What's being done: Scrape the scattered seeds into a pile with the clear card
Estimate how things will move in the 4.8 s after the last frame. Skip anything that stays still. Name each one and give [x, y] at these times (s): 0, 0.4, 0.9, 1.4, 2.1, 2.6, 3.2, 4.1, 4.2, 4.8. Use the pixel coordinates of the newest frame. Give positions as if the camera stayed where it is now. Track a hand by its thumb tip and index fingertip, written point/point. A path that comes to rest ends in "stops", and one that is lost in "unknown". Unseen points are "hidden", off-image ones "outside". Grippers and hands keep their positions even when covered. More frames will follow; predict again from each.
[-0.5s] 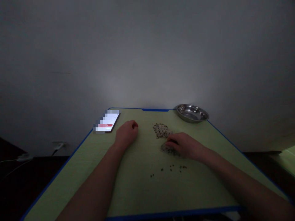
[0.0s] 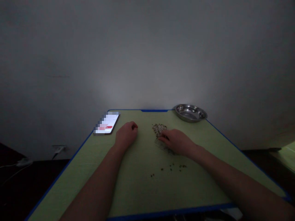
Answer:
clear plastic semicircular card: [163, 145] [191, 149] [182, 163] [164, 157] [152, 179] [167, 176] [176, 167] [174, 197] [175, 197] [188, 165]
mixed dark and pale seeds: [161, 133] [166, 139] [166, 140] [162, 133] [165, 137] [166, 137] [164, 136] [167, 139] stops
right hand: [159, 139]/[163, 141] [186, 142]/[192, 149] [177, 154]/[182, 161] [158, 151]/[162, 153] [158, 178]/[154, 181] [176, 170]/[168, 174] [173, 162]/[167, 159] [171, 191]/[162, 187] [171, 191]/[161, 188] [183, 160]/[179, 159]

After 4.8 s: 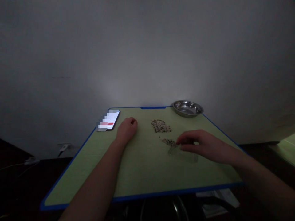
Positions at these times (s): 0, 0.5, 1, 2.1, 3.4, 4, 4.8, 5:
clear plastic semicircular card: [183, 154] [190, 146] [181, 142] [181, 132] [177, 146] [178, 146] [180, 153] [180, 152]
right hand: [179, 149]/[175, 150] [188, 141]/[186, 144] [179, 139]/[176, 141] [178, 129]/[178, 130] [172, 142]/[171, 142] [174, 144]/[173, 144] [175, 149]/[175, 148] [175, 146]/[175, 146]

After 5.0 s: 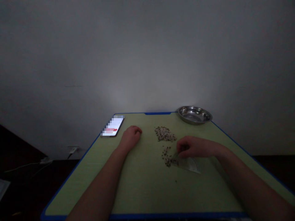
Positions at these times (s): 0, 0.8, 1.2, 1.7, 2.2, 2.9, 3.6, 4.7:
clear plastic semicircular card: [186, 165] [186, 165] [186, 166] [186, 165] [184, 165] [182, 165] [182, 164] [178, 159]
right hand: [180, 157]/[181, 157] [179, 159]/[180, 158] [180, 159]/[181, 159] [179, 159]/[180, 159] [178, 158]/[179, 158] [175, 159]/[176, 159] [176, 158]/[176, 158] [173, 153]/[174, 154]

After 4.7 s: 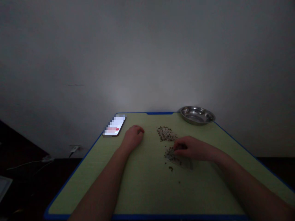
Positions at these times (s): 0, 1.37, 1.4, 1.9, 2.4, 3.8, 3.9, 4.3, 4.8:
clear plastic semicircular card: [180, 160] [178, 156] [178, 156] [173, 167] [178, 190] [192, 163] [192, 159] [189, 160] [167, 146]
right hand: [175, 153]/[176, 154] [173, 150]/[174, 152] [173, 150]/[173, 152] [167, 161]/[167, 162] [170, 182]/[169, 182] [189, 156]/[188, 159] [188, 153]/[186, 156] [187, 155]/[184, 157] [165, 140]/[165, 142]

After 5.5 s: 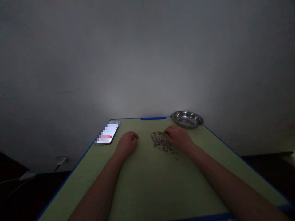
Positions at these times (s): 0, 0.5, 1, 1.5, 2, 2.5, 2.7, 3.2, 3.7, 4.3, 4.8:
clear plastic semicircular card: [166, 136] [161, 145] [180, 139] [178, 147] [170, 160] [169, 151] [162, 154] [175, 167] [175, 165] [175, 155] [178, 162]
mixed dark and pale seeds: [162, 143] [159, 143] [163, 147] [163, 147] [162, 147] [163, 149] [161, 147] [165, 152] [166, 153] stops
right hand: [165, 134]/[165, 135] [166, 148]/[166, 150] [183, 141]/[182, 143] [182, 147]/[182, 150] [177, 164]/[173, 166] [175, 152]/[172, 155] [168, 155]/[167, 158] [184, 175]/[178, 174] [184, 173]/[178, 172] [180, 151]/[180, 151] [181, 158]/[180, 156]

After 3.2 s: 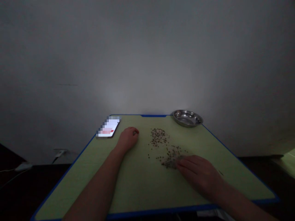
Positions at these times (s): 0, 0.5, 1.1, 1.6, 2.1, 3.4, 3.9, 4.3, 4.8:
clear plastic semicircular card: [174, 161] [174, 161] [174, 151] [176, 158] [183, 156] [182, 156] [184, 155] [181, 158] [171, 160]
right hand: [182, 169]/[176, 168] [182, 167]/[176, 167] [179, 147]/[178, 148] [179, 154]/[179, 152] [185, 150]/[189, 151] [185, 150]/[189, 151] [186, 149]/[191, 150] [184, 152]/[188, 153] [174, 156]/[177, 156]

